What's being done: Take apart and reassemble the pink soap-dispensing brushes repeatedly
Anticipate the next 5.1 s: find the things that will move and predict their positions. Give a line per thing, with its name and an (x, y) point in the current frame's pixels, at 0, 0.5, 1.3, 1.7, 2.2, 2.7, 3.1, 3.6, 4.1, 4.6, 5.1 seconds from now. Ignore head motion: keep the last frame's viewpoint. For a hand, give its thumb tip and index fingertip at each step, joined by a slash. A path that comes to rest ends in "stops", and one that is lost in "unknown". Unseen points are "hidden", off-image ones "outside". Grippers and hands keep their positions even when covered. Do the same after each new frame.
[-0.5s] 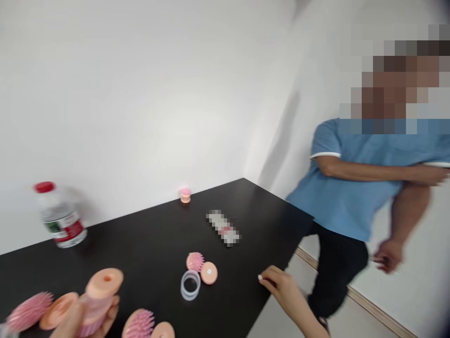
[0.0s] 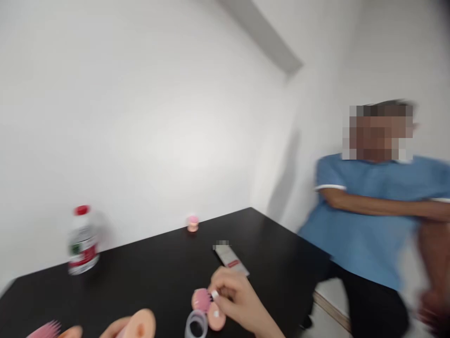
small white plug: (214, 295) (183, 298) (113, 337) outside outside outside outside outside outside (131, 333) hidden
right hand: (222, 284)/(225, 286) (181, 298)/(178, 296) (112, 337)/outside (127, 324)/(96, 337) outside outside outside outside/(134, 332) outside outside/(106, 335) (130, 320)/outside

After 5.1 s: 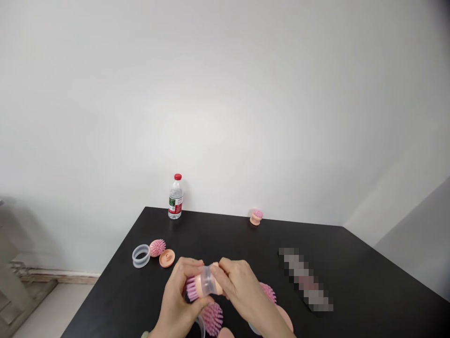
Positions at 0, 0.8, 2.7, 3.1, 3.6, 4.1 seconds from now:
pink soap-dispensing brush: (205, 284) (203, 279) (245, 214) stops
left hand: (214, 298)/(203, 276) (213, 292)/(203, 267) (196, 267)/(190, 253) (193, 261)/(189, 254) (230, 321)/(239, 306) (259, 328)/(272, 311)
right hand: (213, 266)/(218, 285) (217, 286)/(207, 264) (246, 216)/(249, 214) (256, 272)/(253, 270) (280, 336)/(275, 295) (293, 335)/(283, 295)

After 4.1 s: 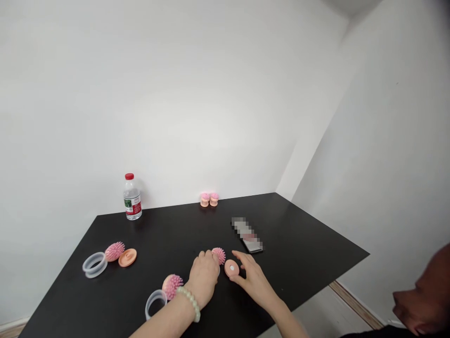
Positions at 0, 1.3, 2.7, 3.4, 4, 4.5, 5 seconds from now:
pink bristle brush head: (219, 255) (172, 253) (175, 256) (176, 260) (159, 258) (148, 263) (136, 262)
clear plastic brush body: hidden (160, 263) (162, 264) (164, 268) (164, 264) (164, 260) (148, 257)
peach round brush cap: (231, 269) (219, 265) (219, 265) (219, 265) (214, 265) (211, 265) (149, 248)
left hand: (211, 282)/(221, 266) (166, 266)/(163, 244) (169, 269)/(164, 252) (167, 271)/(168, 259) (159, 266)/(159, 249) (161, 268)/(157, 252) (142, 269)/(144, 250)
right hand: (236, 277)/(230, 252) (169, 262)/(165, 243) (173, 275)/(173, 235) (169, 266)/(170, 254) (208, 265)/(205, 244) (213, 274)/(206, 260) (154, 262)/(147, 240)

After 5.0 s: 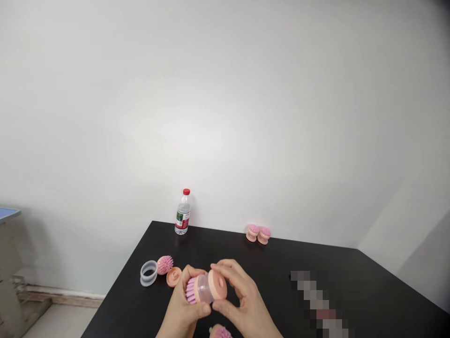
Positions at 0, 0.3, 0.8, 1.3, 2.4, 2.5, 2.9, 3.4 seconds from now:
pink bristle brush head: (193, 290) (192, 293) (196, 302) (192, 296) (193, 296) (193, 296) (195, 297) (196, 303)
clear plastic brush body: (204, 288) (202, 296) (208, 305) (205, 296) (205, 295) (205, 295) (206, 298) (204, 307)
peach round brush cap: (218, 284) (216, 289) (224, 292) (222, 289) (221, 283) (221, 284) (222, 286) (223, 296)
left hand: (207, 308)/(202, 279) (197, 295)/(204, 291) (208, 307)/(209, 298) (212, 306)/(206, 289) (212, 300)/(209, 288) (213, 301)/(210, 289) (209, 295)/(213, 292) (204, 300)/(212, 297)
right hand: (214, 301)/(208, 268) (210, 317)/(204, 281) (215, 317)/(225, 299) (217, 307)/(211, 277) (214, 329)/(218, 259) (217, 312)/(214, 266) (218, 312)/(217, 265) (215, 324)/(214, 284)

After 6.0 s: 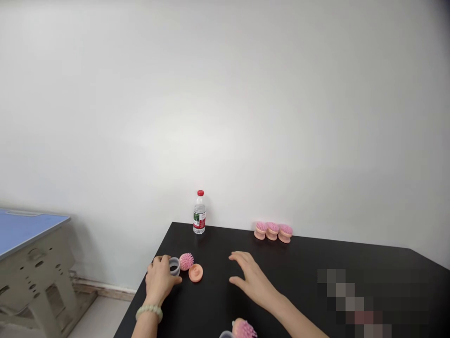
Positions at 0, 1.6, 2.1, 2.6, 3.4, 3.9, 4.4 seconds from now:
pink bristle brush head: (186, 261) (246, 292) (250, 308) (250, 299) (244, 287) (245, 291) (247, 289)
clear plastic brush body: (173, 267) (229, 281) (231, 284) (233, 285) (228, 276) (229, 279) (231, 285)
right hand: (236, 277)/(228, 261) (241, 308)/(233, 281) (243, 314)/(232, 307) (243, 308)/(244, 302) (247, 328)/(238, 264) (251, 310)/(234, 277) (250, 302)/(240, 288)

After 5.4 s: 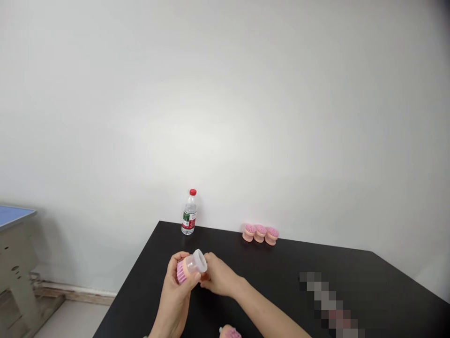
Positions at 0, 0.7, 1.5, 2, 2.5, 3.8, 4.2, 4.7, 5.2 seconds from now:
pink bristle brush head: (184, 270) (212, 301) (212, 298) (213, 296) (214, 296) (215, 301) stops
clear plastic brush body: (197, 263) (217, 285) (222, 295) (223, 295) (225, 296) (227, 303) (226, 303) (226, 302) (226, 299)
peach round brush cap: hidden (220, 267) (238, 291) (239, 291) (245, 289) (243, 292) (242, 290) stops
left hand: (200, 269)/(188, 256) (221, 290)/(216, 278) (229, 310)/(222, 285) (229, 308)/(224, 285) (224, 313)/(225, 283) (232, 330)/(225, 291) (232, 333)/(226, 292) (230, 325)/(229, 294) (234, 324)/(225, 288)

